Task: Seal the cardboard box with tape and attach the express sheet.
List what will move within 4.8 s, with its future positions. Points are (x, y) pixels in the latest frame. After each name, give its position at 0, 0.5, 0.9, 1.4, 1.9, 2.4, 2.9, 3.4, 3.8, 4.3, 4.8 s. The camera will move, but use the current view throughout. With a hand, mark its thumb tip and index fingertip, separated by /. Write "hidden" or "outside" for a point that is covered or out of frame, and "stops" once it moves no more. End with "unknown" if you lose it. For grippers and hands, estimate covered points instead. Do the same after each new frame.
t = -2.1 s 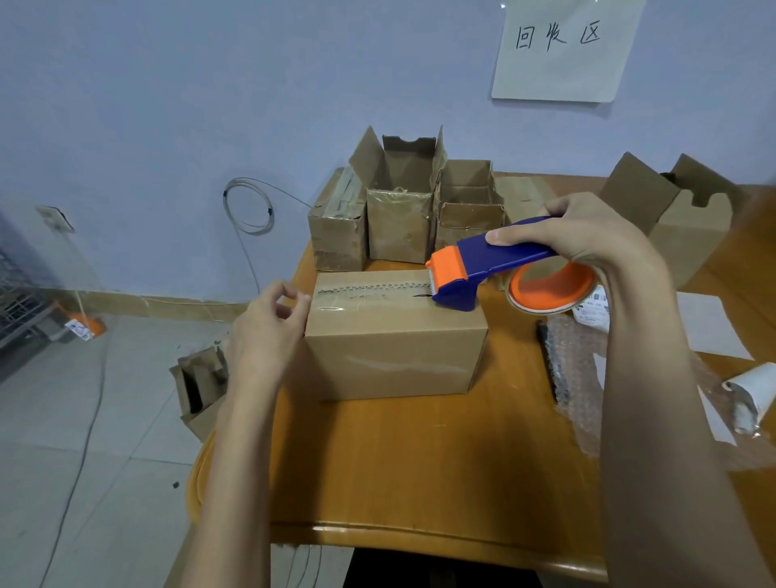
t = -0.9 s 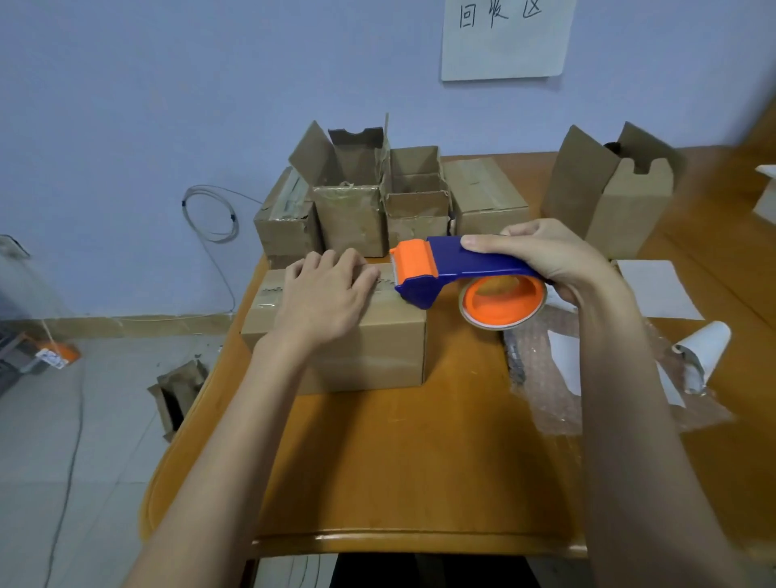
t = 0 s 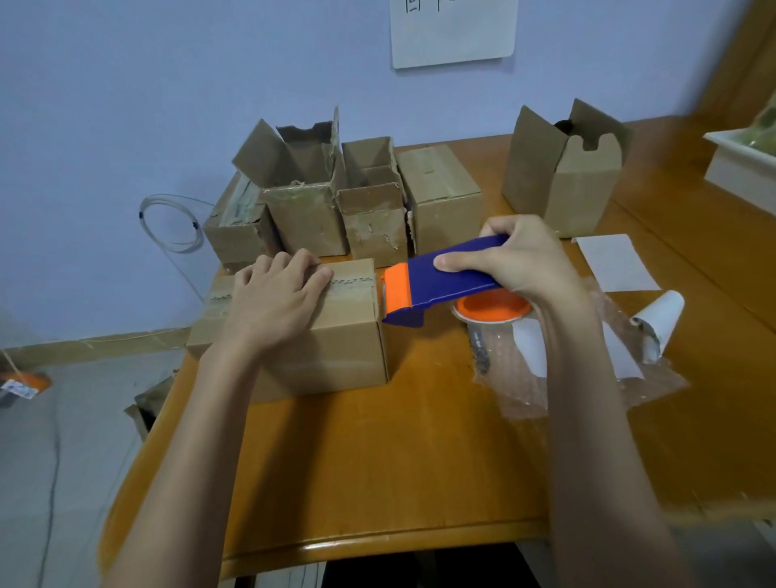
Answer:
smooth brown cardboard box: (301, 330) (298, 331) (293, 328) (295, 330) (305, 327) (281, 328) stops
blue and orange tape dispenser: (455, 281) (448, 263) (454, 291) (479, 320) stops
printed shipping label: (508, 265) (508, 265) (508, 265) (508, 265) (508, 265) (508, 265) (496, 224) (495, 237) (509, 254) (487, 243) (486, 248)
left hand: (326, 264)/(321, 267) (320, 265)/(320, 265) (200, 275)/(159, 237) (204, 308)/(208, 292) (254, 272)/(251, 257) (497, 316)/(492, 323) (480, 245)/(478, 238) (459, 260)/(461, 255) (462, 253)/(467, 255) (458, 263)/(471, 262) (468, 262)/(478, 271)
right hand: (430, 251)/(472, 257) (433, 245)/(471, 253) (442, 295)/(489, 264) (334, 290)/(375, 250) (366, 270)/(384, 258) (534, 306)/(524, 287) (507, 245)/(510, 245) (474, 265)/(469, 264) (477, 259)/(468, 252) (470, 261)/(473, 257) (476, 262)/(477, 265)

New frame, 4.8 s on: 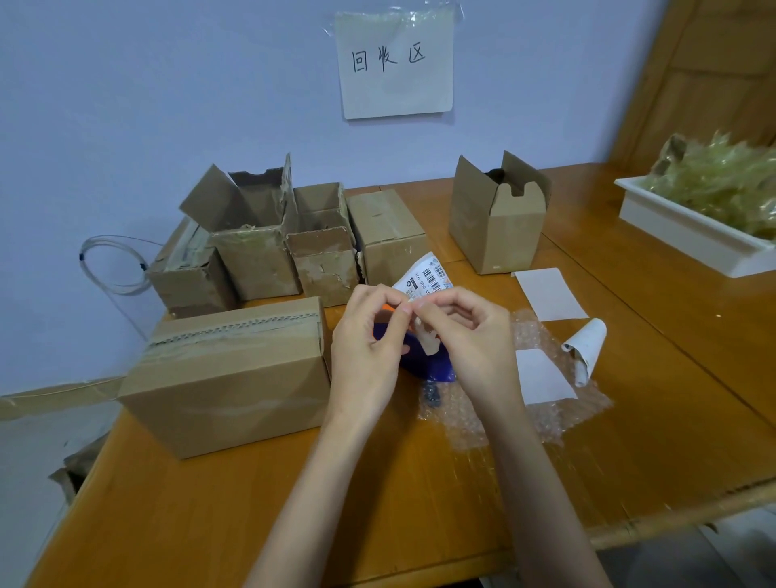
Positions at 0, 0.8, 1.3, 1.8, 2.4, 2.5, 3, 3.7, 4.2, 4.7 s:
printed shipping label: (424, 289) (439, 288) (434, 302) (410, 290) (450, 298) (449, 297) (444, 303) (434, 322) (437, 329) (466, 323)
white label backing paper: hidden hidden hidden hidden hidden hidden hidden (396, 326) (405, 333) (392, 305)
left hand: (408, 303)/(418, 310) (399, 310)/(403, 325) (380, 306)/(389, 327) (416, 310)/(388, 304) (384, 308)/(403, 314) (384, 309)/(406, 312) (416, 315)/(408, 288) (402, 342)/(400, 292) (407, 331)/(406, 288) (370, 297)/(383, 260)
right hand: (416, 302)/(415, 306) (435, 294)/(428, 303) (448, 304)/(435, 312) (416, 316)/(420, 320) (427, 319)/(434, 324) (430, 321)/(438, 320) (417, 317)/(413, 338) (444, 326)/(433, 336) (433, 316)/(427, 325) (487, 312)/(476, 314)

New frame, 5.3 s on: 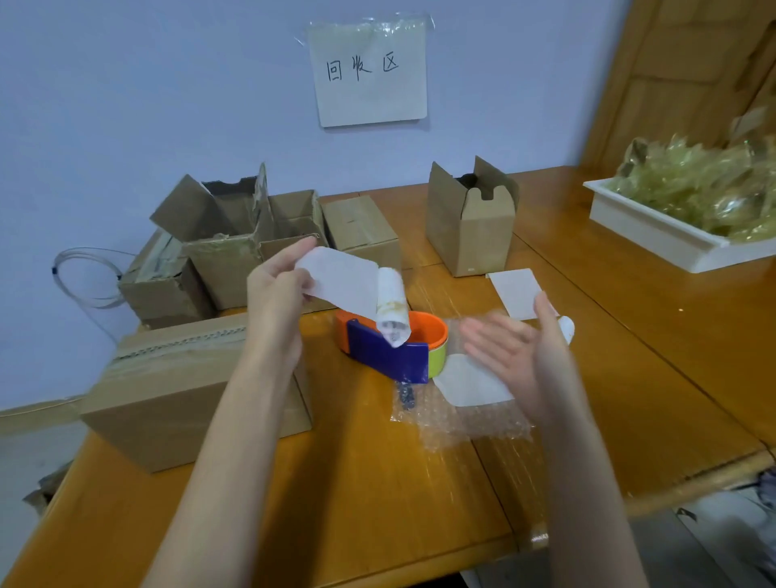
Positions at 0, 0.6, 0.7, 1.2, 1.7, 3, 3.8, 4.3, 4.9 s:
smooth brown cardboard box: (188, 390) (188, 390) (188, 390) (188, 390) (188, 390) (188, 390) (207, 387) (230, 364) (275, 388)
printed shipping label: (392, 308) (412, 323) (411, 330) (411, 334) (508, 301) (358, 291) (304, 289) (258, 381) (290, 332)
white label backing paper: (339, 280) (363, 286) (358, 292) (346, 288) (342, 266) (398, 295) stops
left hand: (306, 281)/(314, 241) (348, 264)/(344, 237) (360, 265)/(342, 240) (330, 272)/(320, 229) (311, 261)/(285, 231) (340, 309)/(336, 284) (159, 340)/(96, 318) (182, 320)/(161, 324) (214, 328)/(196, 320)
right hand: (531, 295)/(486, 317) (426, 297)/(416, 314) (420, 304)/(424, 316) (416, 332)/(426, 336) (521, 296)/(526, 287) (385, 296)/(394, 292) (313, 304)/(310, 292) (271, 388)/(271, 369) (301, 338)/(303, 325)

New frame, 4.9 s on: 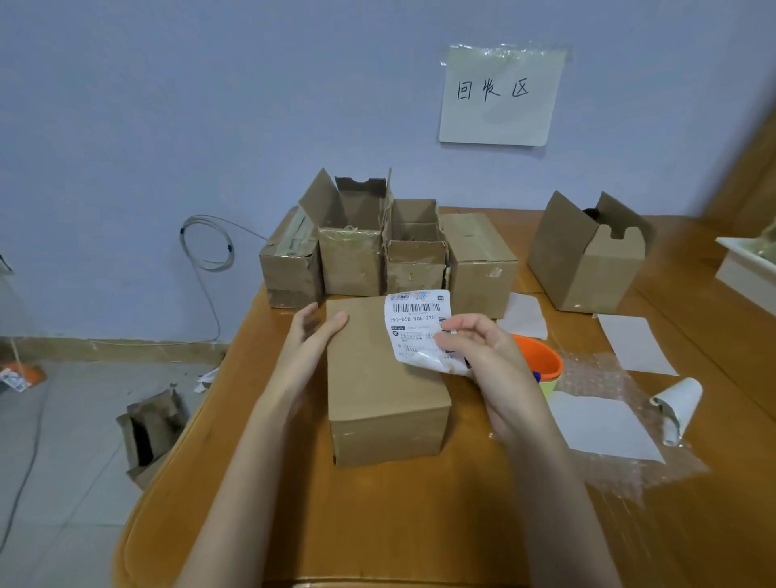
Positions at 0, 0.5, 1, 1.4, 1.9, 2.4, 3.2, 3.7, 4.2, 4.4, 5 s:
printed shipping label: (423, 330) (397, 322) (378, 327) (381, 333) (382, 340) (389, 315) (383, 351) (361, 345) (385, 353) (387, 353) (378, 336)
left hand: (345, 310)/(322, 299) (319, 299)/(309, 291) (357, 324)/(356, 300) (363, 335)/(358, 300) (360, 335)/(360, 306) (366, 365)/(360, 309) (387, 385)/(357, 304) unknown
right hand: (432, 337)/(436, 325) (401, 337)/(412, 314) (380, 351)/(393, 317) (387, 355)/(395, 319) (379, 356)/(405, 320) (357, 330)/(334, 325) (384, 285)/(408, 258) (347, 324)/(358, 289) (416, 368)/(416, 321) (414, 320)/(401, 279) (389, 325)/(423, 294)

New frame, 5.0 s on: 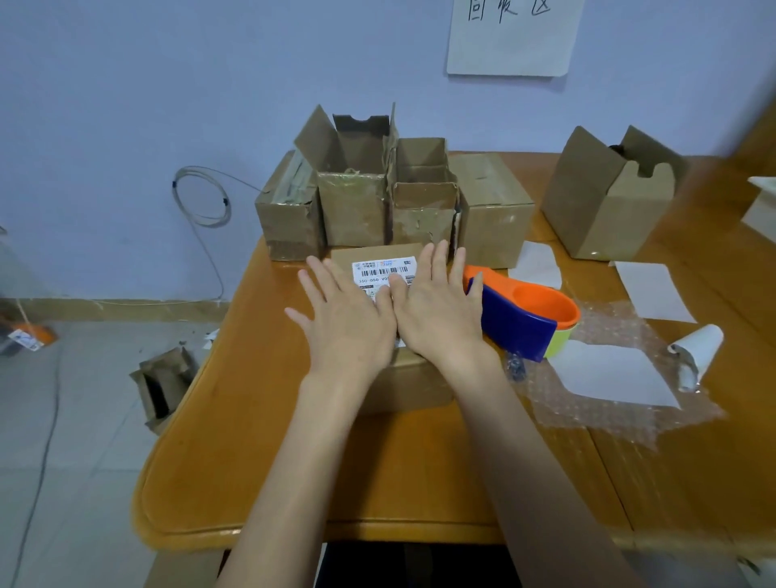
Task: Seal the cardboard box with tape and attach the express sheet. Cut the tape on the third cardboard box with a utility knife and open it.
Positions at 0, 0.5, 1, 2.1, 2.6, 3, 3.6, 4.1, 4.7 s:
smooth brown cardboard box: (390, 333) (390, 333) (390, 333) (432, 261) (616, 146) (599, 137) (558, 179) (545, 192) (550, 210)
printed shipping label: (386, 285) (389, 293) (390, 298) (440, 229) (636, 106) (593, 125) (544, 166) hidden hidden
left hand: (378, 280)/(328, 254) (380, 285)/(351, 247) (393, 293)/(357, 253) (404, 261)/(398, 232) (593, 137)/(557, 143) (558, 160)/(543, 143) (521, 166)/(533, 156) (523, 171)/(527, 183) (416, 152)/(439, 146)
right hand: (396, 274)/(432, 241) (400, 268)/(413, 240) (397, 283)/(413, 245) (449, 245)/(474, 257) (660, 110)/(664, 130) (617, 124)/(636, 124) (551, 175)/(568, 174) (533, 198)/(540, 176) (483, 134)/(468, 126)

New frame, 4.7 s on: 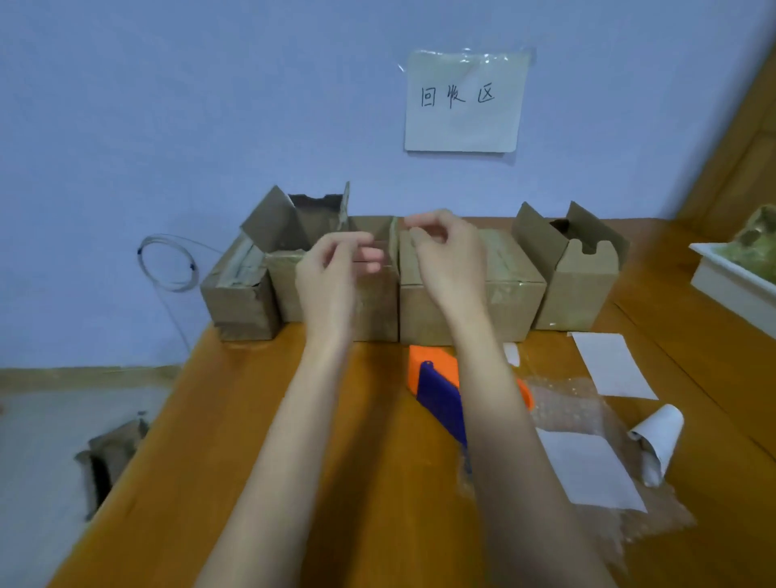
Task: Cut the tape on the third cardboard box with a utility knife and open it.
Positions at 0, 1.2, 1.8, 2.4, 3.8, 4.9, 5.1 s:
blue and orange tape dispenser: (446, 390) (446, 390) (446, 390) (446, 390) (473, 382) (470, 407) (470, 407)
small worn taped cardboard box: (241, 289) (234, 275) (232, 361) (293, 399) (301, 414) stops
dark utility knife: (467, 461) hidden hidden hidden (481, 460) (429, 382) (425, 353)
left hand: (350, 246)/(372, 240) (225, 275)/(223, 285) (174, 321)/(210, 337) (264, 358)/(262, 382) (479, 431)/(455, 424) (438, 397)/(411, 375) (424, 399)/(403, 368)
right hand: (417, 228)/(403, 219) (238, 285)/(259, 310) (289, 356)/(291, 361) (332, 393)/(333, 406) (470, 422)/(497, 395) (416, 373)/(437, 372) (435, 360)/(438, 356)

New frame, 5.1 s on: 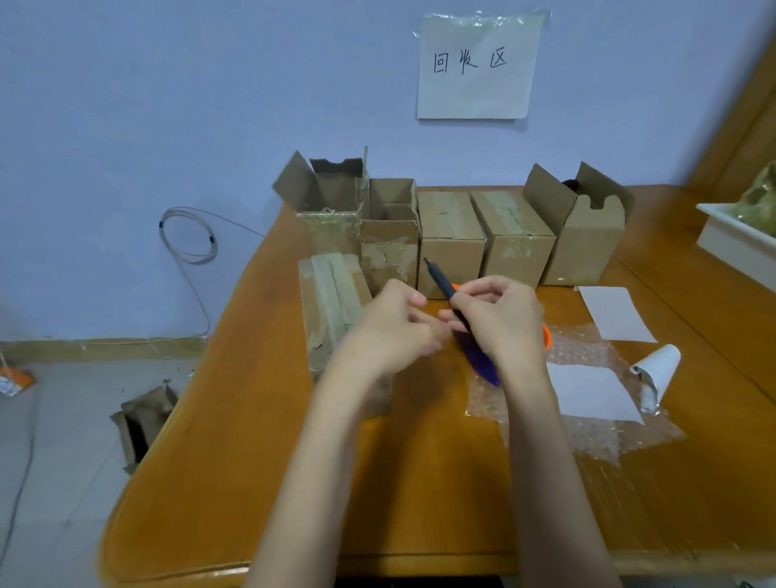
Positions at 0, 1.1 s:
small worn taped cardboard box: (337, 321) (349, 339)
dark utility knife: (446, 291) (335, 259)
left hand: (447, 325)/(428, 301) (317, 280)/(304, 257)
right hand: (456, 297)/(458, 293) (341, 254)/(339, 245)

